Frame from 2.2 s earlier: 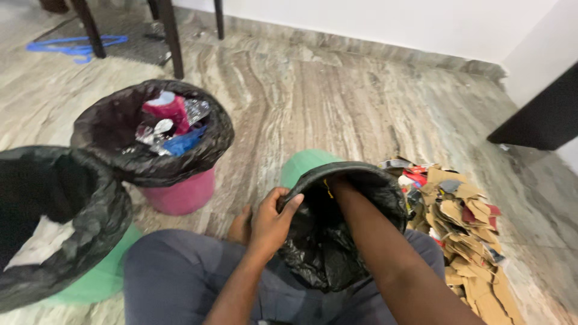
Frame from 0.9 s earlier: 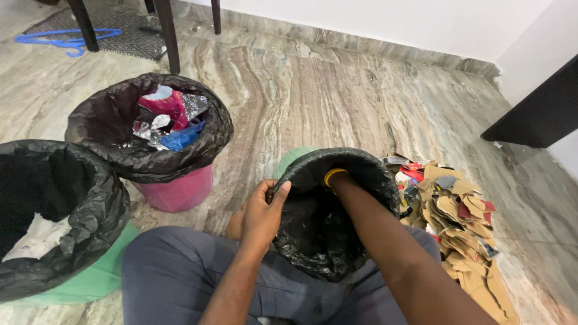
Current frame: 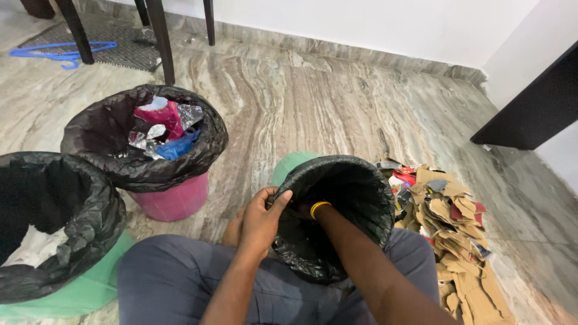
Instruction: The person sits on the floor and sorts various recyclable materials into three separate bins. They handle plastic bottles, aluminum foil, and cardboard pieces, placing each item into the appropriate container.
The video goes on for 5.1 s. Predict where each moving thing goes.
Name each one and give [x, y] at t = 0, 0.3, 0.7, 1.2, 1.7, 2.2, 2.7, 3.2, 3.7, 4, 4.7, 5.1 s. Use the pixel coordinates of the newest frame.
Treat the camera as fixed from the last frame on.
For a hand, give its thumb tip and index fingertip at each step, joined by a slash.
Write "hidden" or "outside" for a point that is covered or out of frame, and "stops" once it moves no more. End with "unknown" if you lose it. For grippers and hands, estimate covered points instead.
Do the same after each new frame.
small green bin with black liner: [331, 215] [333, 215] [336, 217] [330, 216] [335, 218] [317, 178] [292, 146] stops
left hand: [289, 194]/[288, 194] [290, 193]/[289, 192] [297, 194]/[293, 197] [290, 188]/[287, 190] [288, 190]/[285, 194] [272, 149]/[267, 149] [253, 119]/[248, 125] [256, 124]/[257, 128] [285, 120]/[268, 97] [378, 143]/[390, 110] [429, 225]/[457, 185] [418, 223]/[444, 189]
right hand: [289, 210]/[292, 200] [295, 198]/[292, 190] [298, 178]/[299, 171] [305, 183]/[306, 177] [288, 202]/[288, 196] [308, 173]/[303, 164] [347, 139]/[341, 139] [343, 141]/[342, 143] [343, 145]/[351, 140] [387, 172]/[395, 145] [443, 231]/[456, 196] [437, 231]/[449, 204]

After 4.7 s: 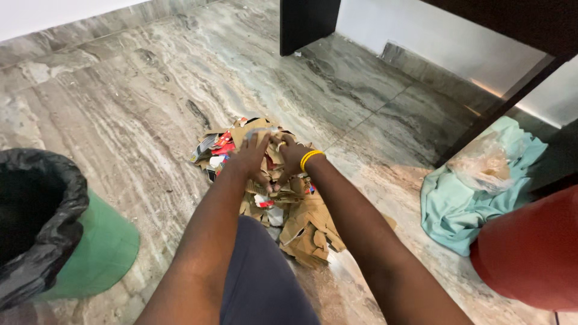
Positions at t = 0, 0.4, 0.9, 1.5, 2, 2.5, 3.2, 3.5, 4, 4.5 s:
small green bin with black liner: [54, 226] [54, 226] [54, 226] [54, 226] [54, 226] [54, 226] [54, 226] [54, 226] [54, 226] [75, 222]
bunch of cardboard scraps with grey and maroon bits: [271, 155] [269, 154] [261, 149] [257, 143] [249, 141] [199, 131] outside outside outside [45, 251]
left hand: [266, 189]/[268, 131] [262, 187]/[263, 137] [259, 189]/[256, 145] [257, 167]/[251, 135] [234, 150]/[240, 136] [189, 140]/[194, 123] outside outside outside outside
right hand: [280, 188]/[276, 140] [278, 188]/[275, 150] [273, 160]/[267, 148] [280, 147]/[273, 143] [273, 141]/[265, 137] [222, 128]/[208, 119] outside outside [30, 229]/[11, 210] [64, 258]/[61, 248]

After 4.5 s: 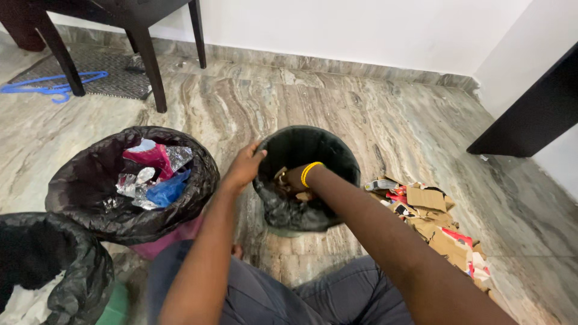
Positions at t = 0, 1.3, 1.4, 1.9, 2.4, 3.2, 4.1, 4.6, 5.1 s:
small green bin with black liner: [306, 179] [299, 182] [299, 182] [299, 182] [299, 182] [303, 180] [319, 206] [309, 195] [291, 182]
bunch of cardboard scraps with grey and maroon bits: [291, 183] hidden hidden [297, 190] [293, 191] [290, 191] [296, 211] [289, 189] [289, 189]
left hand: [266, 150]/[268, 143] [314, 152]/[281, 101] [326, 155]/[289, 86] [249, 116]/[206, 55] [395, 166]/[377, 55] [258, 165]/[261, 148] [272, 185]/[279, 161] [263, 175]/[265, 156] [239, 162]/[235, 156]
right hand: [290, 194]/[286, 188] [299, 199]/[301, 198] [301, 193]/[303, 192] [302, 189]/[302, 186] [300, 189]/[296, 184] [298, 199]/[296, 187] [288, 222]/[286, 212] [317, 188]/[308, 174] [343, 194]/[337, 182]

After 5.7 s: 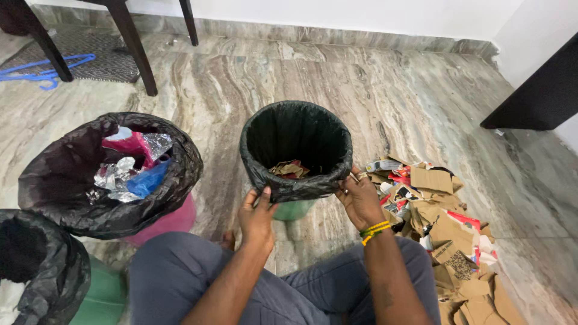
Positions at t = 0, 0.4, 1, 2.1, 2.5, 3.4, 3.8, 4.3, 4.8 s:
small green bin with black liner: [295, 156] [295, 155] [299, 153] [279, 154] [292, 153] stops
bunch of cardboard scraps with red carton piece: [454, 237] [454, 237] [454, 237] [454, 237] [454, 237] [447, 229] [448, 226] [444, 224] [458, 219]
left hand: [268, 192]/[267, 191] [268, 185]/[273, 186] [278, 174]/[273, 176] [247, 174]/[246, 172] [374, 208]/[372, 199] [421, 257]/[438, 228] [425, 245]/[436, 219] [435, 238]/[435, 196] [454, 235]/[455, 186]
right hand: [345, 179]/[346, 167] [345, 179]/[344, 175] [345, 172]/[343, 171] [334, 174]/[330, 166] [459, 251]/[503, 226] [440, 261]/[465, 236] [434, 247]/[487, 229] [443, 245]/[457, 237] [455, 240]/[467, 225]

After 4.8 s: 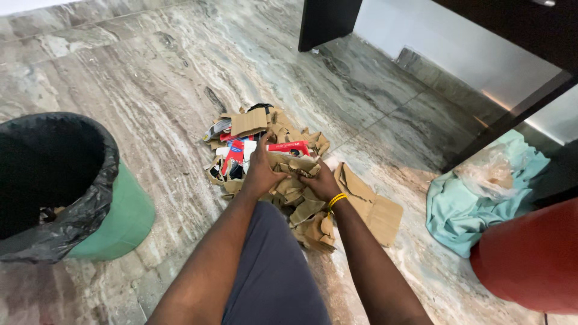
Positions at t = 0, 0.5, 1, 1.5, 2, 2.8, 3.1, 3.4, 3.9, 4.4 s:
small green bin with black liner: [69, 188] [69, 188] [69, 188] [69, 188] [69, 188] [86, 197] [88, 205] [92, 208] [98, 214] [94, 218]
bunch of cardboard scraps with red carton piece: [291, 159] [281, 138] [221, 102] [42, 92] [18, 162] [77, 208] [98, 209] [84, 217] [101, 219] [96, 221]
left hand: [291, 177]/[269, 134] [282, 152]/[257, 123] [222, 116]/[172, 78] outside [10, 195]/[10, 197] outside outside outside outside outside
right hand: [299, 178]/[303, 158] [294, 158]/[292, 144] [246, 119]/[242, 106] [51, 97]/[22, 68] [14, 161]/outside [89, 206]/[76, 181] [107, 207]/[95, 189] [99, 223]/[83, 191] [108, 210]/[92, 186] [128, 229]/[121, 207]

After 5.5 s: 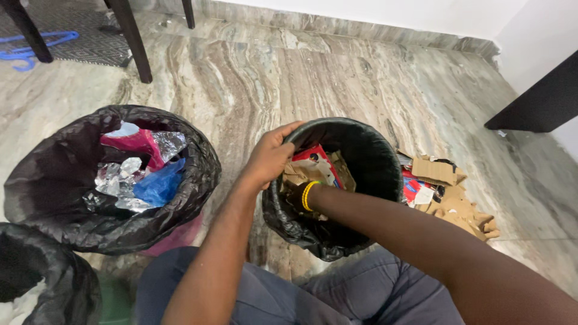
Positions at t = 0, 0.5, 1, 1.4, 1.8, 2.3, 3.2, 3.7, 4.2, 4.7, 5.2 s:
small green bin with black liner: [332, 188] [324, 183] [324, 176] [308, 152] [295, 150] [291, 150] [288, 150] [277, 140] stops
bunch of cardboard scraps with red carton piece: [314, 177] [306, 181] [306, 182] [290, 155] stops
bunch of scraps with flat brown cardboard piece: [433, 171] [433, 171] [433, 171] [433, 171] [433, 171] [433, 171] [433, 171] [433, 171] [433, 171] [414, 185] [450, 184]
left hand: [291, 148]/[307, 126] [284, 146]/[299, 122] [279, 141]/[293, 117] [256, 134]/[267, 111] [243, 130]/[250, 109] [240, 131]/[246, 111] [253, 151]/[248, 151] [257, 136]/[226, 122] [407, 177]/[408, 157] [409, 193]/[407, 171] [441, 192]/[438, 159]
right hand: [300, 213]/[288, 203] [311, 192]/[305, 179] [319, 190]/[300, 165] [309, 217]/[300, 187] [301, 226]/[295, 214] [334, 174]/[331, 176] [326, 177]/[332, 170] [356, 199]/[356, 190] [442, 163]/[466, 161] [420, 193]/[429, 177] [460, 193]/[463, 174]

